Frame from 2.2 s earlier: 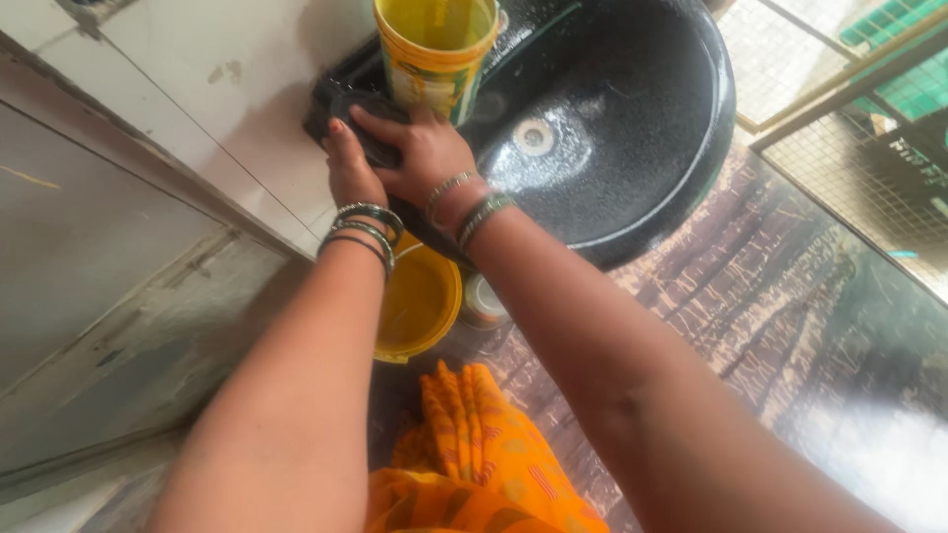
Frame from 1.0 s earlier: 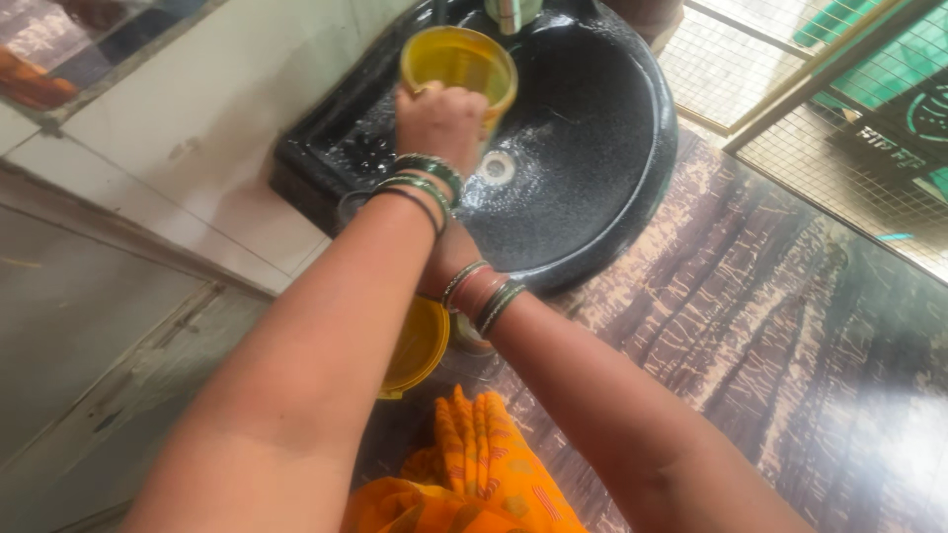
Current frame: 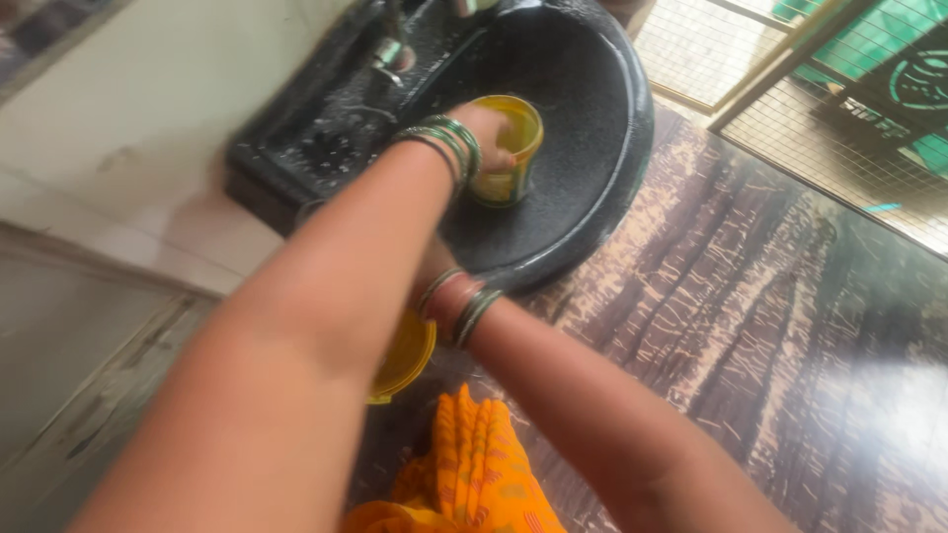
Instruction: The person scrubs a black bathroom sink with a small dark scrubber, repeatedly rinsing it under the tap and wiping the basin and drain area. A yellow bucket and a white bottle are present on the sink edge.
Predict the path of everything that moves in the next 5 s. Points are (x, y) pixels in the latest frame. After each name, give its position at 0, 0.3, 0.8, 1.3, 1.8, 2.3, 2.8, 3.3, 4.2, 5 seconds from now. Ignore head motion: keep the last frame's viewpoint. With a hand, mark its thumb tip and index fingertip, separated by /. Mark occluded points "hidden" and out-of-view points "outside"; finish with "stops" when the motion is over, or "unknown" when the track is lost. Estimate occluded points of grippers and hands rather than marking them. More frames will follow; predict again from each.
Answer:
small yellow plastic tub: (504, 148) (482, 156) stops
small dark scrubber: (346, 204) (353, 200) (306, 139) (305, 128) (296, 176) (291, 127) (288, 88) (279, 134) (309, 97) (279, 126)
left hand: (510, 164)/(506, 135) (313, 137)/(308, 117) (296, 191)/(240, 168) (273, 167)/(219, 161) (273, 165)/(212, 163) (261, 164)/(206, 156) (250, 164)/(205, 154) (259, 160)/(210, 144) (273, 163)/(214, 138) (268, 157)/(212, 130)
right hand: (342, 245)/(341, 211) (341, 245)/(348, 184) (294, 178)/(296, 126) (301, 173)/(297, 124) (304, 204)/(290, 157) (295, 173)/(277, 122) (277, 137)/(270, 81) (283, 162)/(263, 109) (300, 151)/(284, 95) (299, 168)/(264, 118)

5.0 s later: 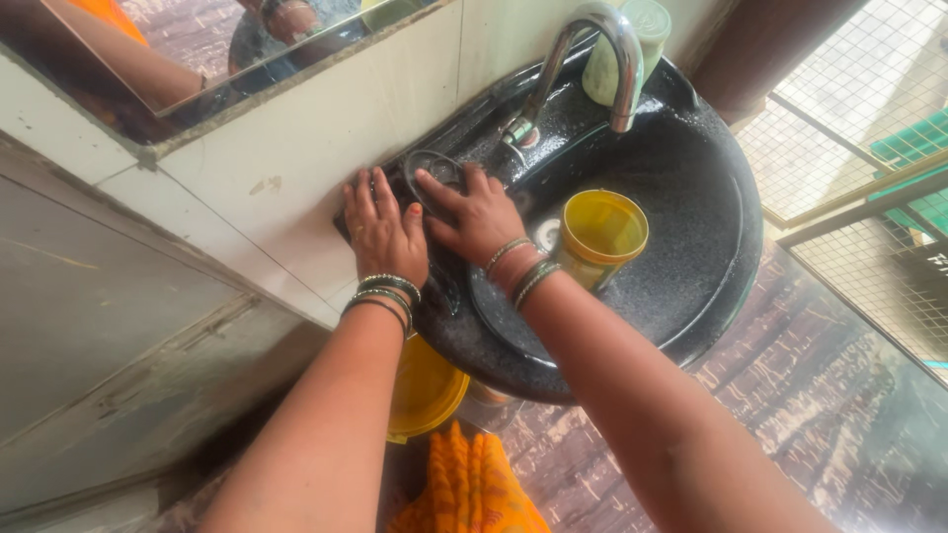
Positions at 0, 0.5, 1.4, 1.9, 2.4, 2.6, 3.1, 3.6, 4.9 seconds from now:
small dark scrubber: (434, 178) (459, 166) (458, 183) (432, 213) (465, 186) (448, 216) (448, 199) (471, 193) (464, 177)
right hand: (438, 218)/(424, 167) (440, 210)/(445, 158) (441, 226)/(440, 175) (437, 241)/(427, 193) (443, 229)/(447, 179) (442, 245)/(435, 193) (448, 241)/(447, 191) (445, 230)/(452, 180) (451, 222)/(450, 162)

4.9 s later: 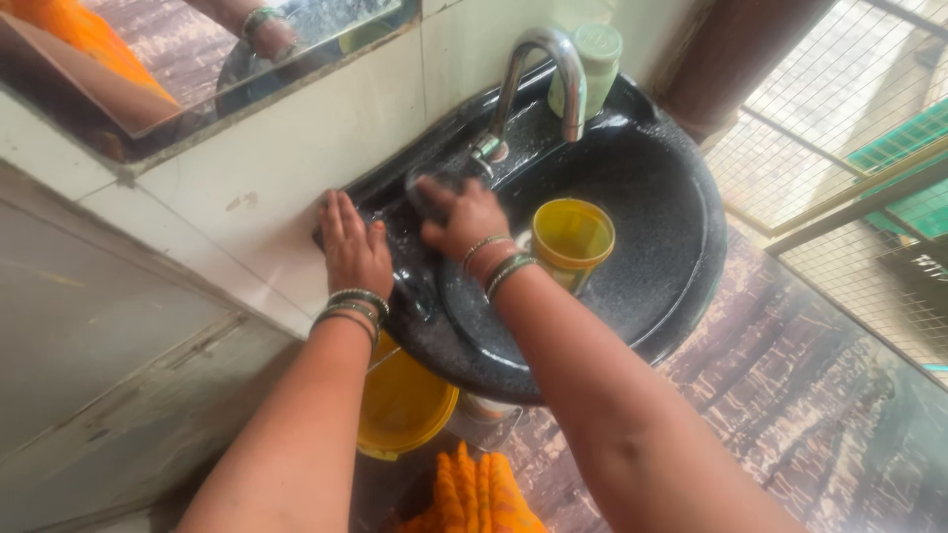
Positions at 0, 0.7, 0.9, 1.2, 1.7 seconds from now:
small dark scrubber: (432, 194) (437, 244) (441, 240) (483, 235) (526, 201)
left hand: (379, 223)/(340, 195) (400, 246)/(373, 216) (405, 242)/(377, 209) (418, 243)/(393, 212) (435, 244)/(421, 205)
right hand: (423, 236)/(419, 181) (429, 286)/(427, 225) (435, 282)/(434, 226) (471, 263)/(478, 223) (508, 221)/(519, 186)

